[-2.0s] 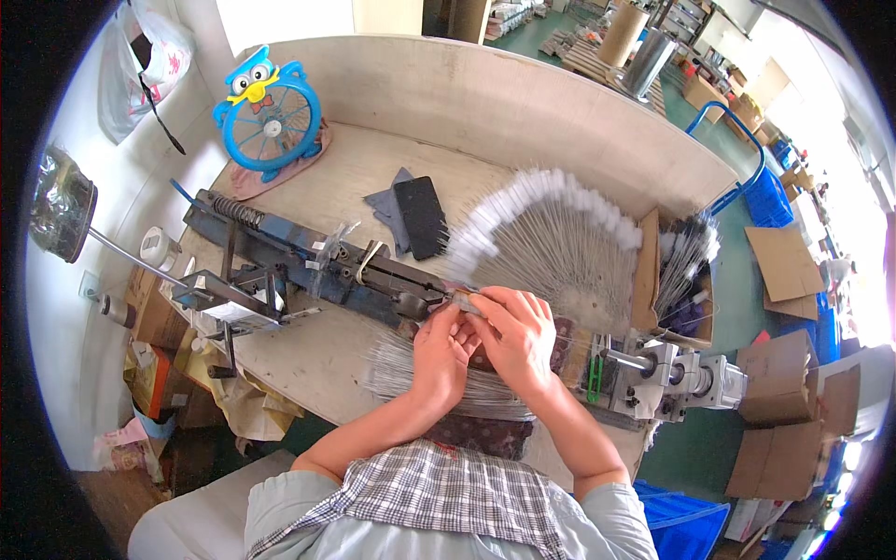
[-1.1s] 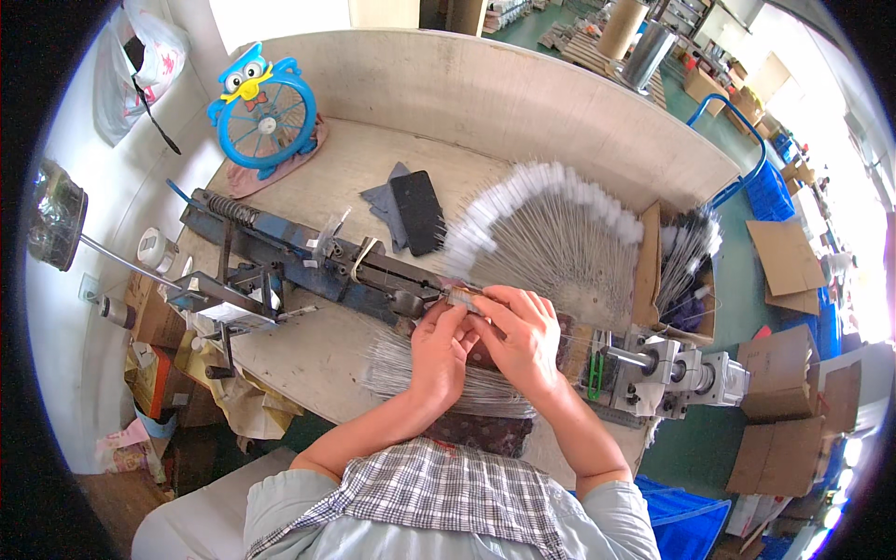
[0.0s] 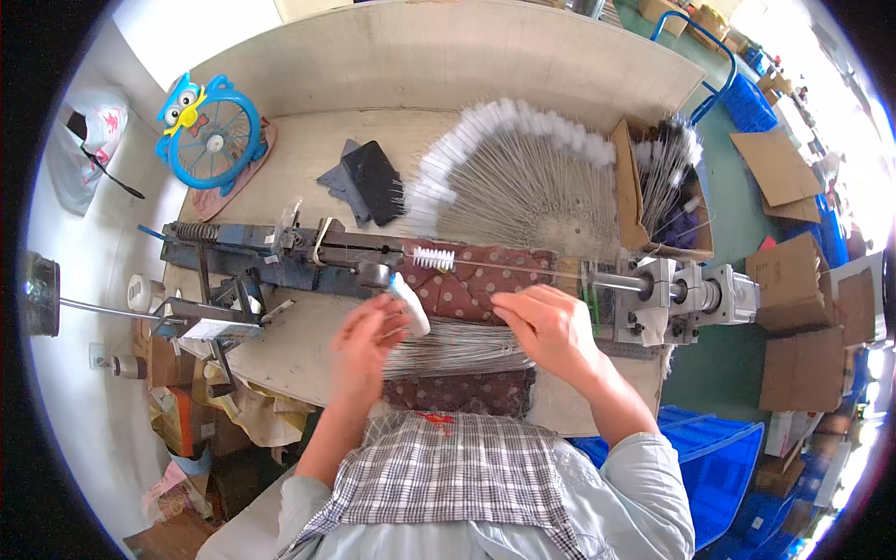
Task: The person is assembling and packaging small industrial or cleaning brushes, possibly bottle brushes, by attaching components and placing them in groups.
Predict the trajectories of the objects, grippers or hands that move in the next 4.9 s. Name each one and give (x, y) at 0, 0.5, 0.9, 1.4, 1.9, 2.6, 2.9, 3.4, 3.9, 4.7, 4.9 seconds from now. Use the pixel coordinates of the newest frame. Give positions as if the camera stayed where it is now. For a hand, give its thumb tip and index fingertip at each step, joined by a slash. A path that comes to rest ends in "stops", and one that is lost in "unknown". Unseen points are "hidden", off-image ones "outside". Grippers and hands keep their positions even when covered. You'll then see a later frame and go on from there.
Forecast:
white clamp lever handle: (410, 305) (410, 305) (410, 305) (430, 311) (304, 304) (380, 308) (380, 308) (305, 297) (410, 307) (389, 305) (389, 305)
white-bristled wire brush: (435, 259) (435, 259) (435, 259) (435, 259) (435, 259) (441, 266) (424, 238) hidden hidden hidden hidden
wire brush stem: hidden hidden hidden hidden hidden (548, 256) (524, 266) (492, 267) (496, 266) (472, 266) (472, 266)
black metal dispenser crank: (223, 388) (197, 399) (218, 395) stops
left hand: (373, 316)/(382, 298) (193, 376)/(206, 373) (285, 350)/(293, 342) (446, 303)/(452, 307) (344, 320)/(406, 353) (491, 270)/(493, 270) (481, 271)/(485, 250) (325, 291)/(356, 302) (426, 303)/(417, 317) (279, 324)/(295, 325) (268, 325)/(283, 325)
right hand: (504, 318)/(504, 306) (508, 342)/(515, 337) (526, 343)/(528, 336) (520, 350)/(519, 342) (539, 353)/(529, 339) (601, 271)/(592, 250) (567, 280)/(570, 274) (413, 265)/(416, 257) (416, 265)/(415, 258) (437, 289)/(433, 275) (444, 288)/(433, 275)

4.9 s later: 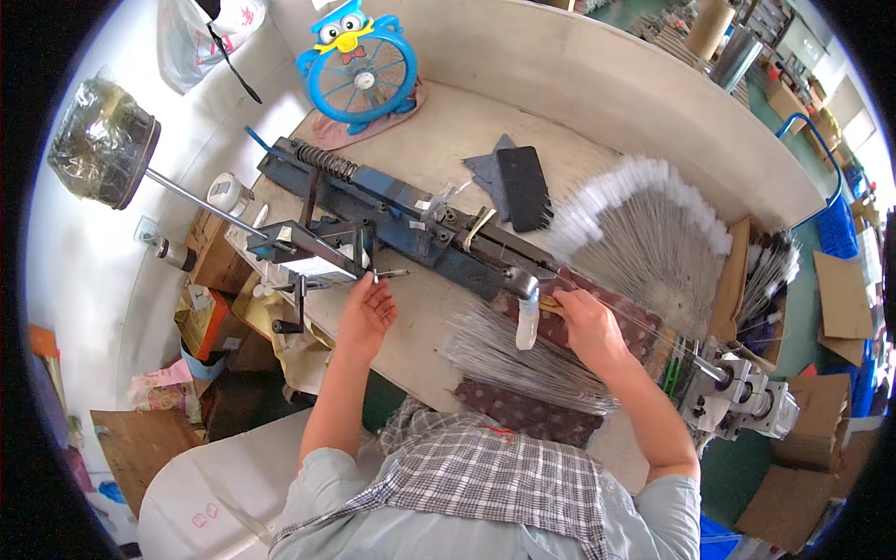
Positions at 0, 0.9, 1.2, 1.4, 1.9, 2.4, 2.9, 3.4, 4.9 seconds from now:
small yellow bristle clip: (552, 304) (620, 310) (628, 322) (614, 311) (580, 291) (563, 292) (568, 288) (573, 284) hidden
white bristle tuft: (375, 277) (639, 305) (649, 306) (621, 289) (592, 281) (610, 286) (611, 287) (610, 291) (604, 294)
left hand: (367, 278)/(381, 283) (581, 308)/(586, 312) (594, 308)/(598, 312) (564, 296)/(570, 297) (563, 295)/(571, 303) (537, 282)/(562, 283) (556, 288)/(564, 286) (564, 296)/(565, 286) (550, 289)/(562, 290)
right hand: (562, 312)/(558, 297) (633, 321)/(634, 304) (637, 328)/(633, 313) (632, 323)/(636, 308) (586, 295)/(587, 287) (563, 301)/(575, 275) (577, 305)/(581, 283) (582, 314)/(588, 285) (573, 303)/(588, 272)

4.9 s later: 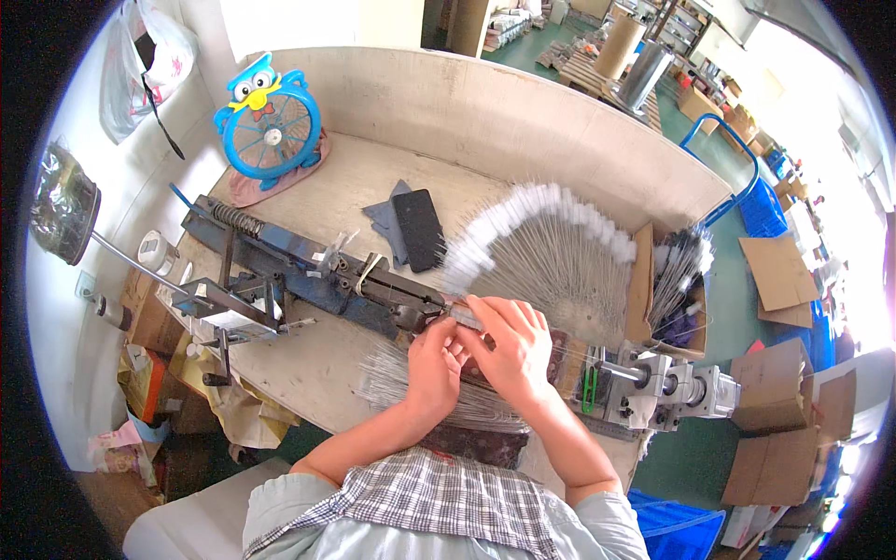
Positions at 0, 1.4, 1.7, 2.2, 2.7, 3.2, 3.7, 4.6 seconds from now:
white clamp lever handle: (452, 352) (452, 352) (452, 352) (452, 352) (452, 352) (452, 352) (392, 335) (363, 324)
wire brush stem: (521, 334) (521, 334) (521, 334) (521, 334) (521, 334) (521, 334) (521, 334) (523, 315)
white bristle tuft: (465, 316) (474, 316) (479, 323) (507, 330) (507, 330) (507, 330) (507, 330) (477, 297)
black metal dispenser crank: (216, 379) (216, 379) (216, 379) (216, 379) (186, 372) (216, 378) stops
left hand: (446, 321)/(458, 320) (435, 314)/(455, 310) (410, 313)/(455, 313) (391, 350)/(400, 335) (184, 348)/(196, 347) (357, 352)/(367, 343) (381, 312)/(418, 338) (554, 331)/(560, 319)
right hand: (468, 331)/(476, 300) (491, 334)/(497, 313) (499, 347)/(501, 338) (514, 382)/(518, 370) (511, 396)/(515, 393) (518, 383)/(520, 378) (522, 397)/(517, 385) (596, 336)/(597, 325)

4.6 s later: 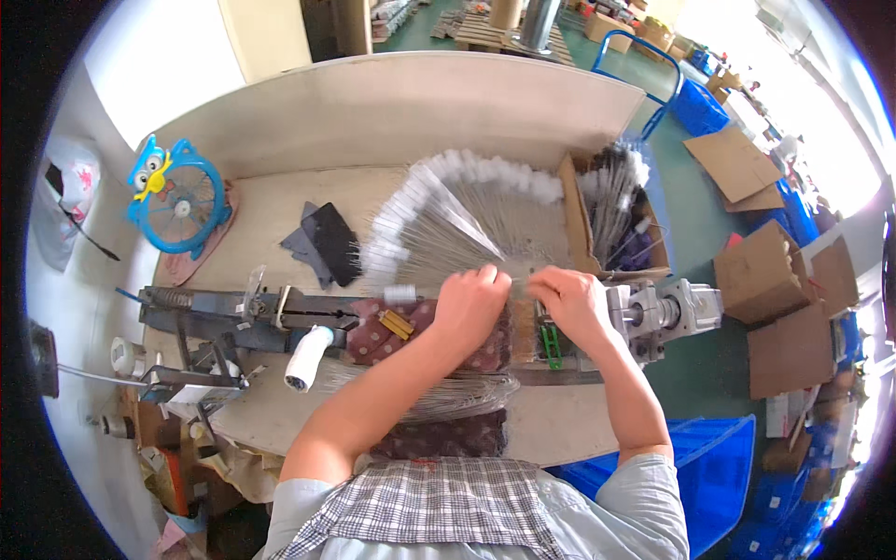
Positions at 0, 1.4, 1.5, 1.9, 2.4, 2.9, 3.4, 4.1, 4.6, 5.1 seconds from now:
white clamp lever handle: (308, 357) (381, 361) (374, 359) (367, 363) (367, 363) (367, 363) (367, 363) hidden hidden hidden
small yellow bristle clip: (396, 323) (396, 323) (396, 323) (398, 329) (400, 335) (425, 316) (460, 324) (398, 317) (389, 326) (386, 319)
wire brush stem: (515, 290) (446, 319) (446, 317) (446, 317) (446, 317) (446, 317) (446, 317) hidden hidden hidden
white bristle tuft: hidden hidden hidden hidden (248, 382) (349, 365) (431, 325) (386, 316) stops
left hand: (495, 299)/(496, 285) (385, 349)/(385, 341) (395, 359)/(390, 352) (336, 362)/(330, 354) (248, 387)/(257, 386) (345, 377)/(352, 379) (430, 332)/(437, 329) (384, 327)/(400, 331) (359, 327)/(384, 320) (381, 326)/(387, 319)
right hand: (533, 291)/(531, 280) (397, 327)/(392, 318) (411, 353)/(401, 345) (406, 340)/(391, 327) (404, 344)/(409, 330) (441, 322)/(430, 301) (473, 328)/(467, 314) (400, 316)/(403, 307) (387, 333)/(385, 304) (404, 333)/(397, 316)

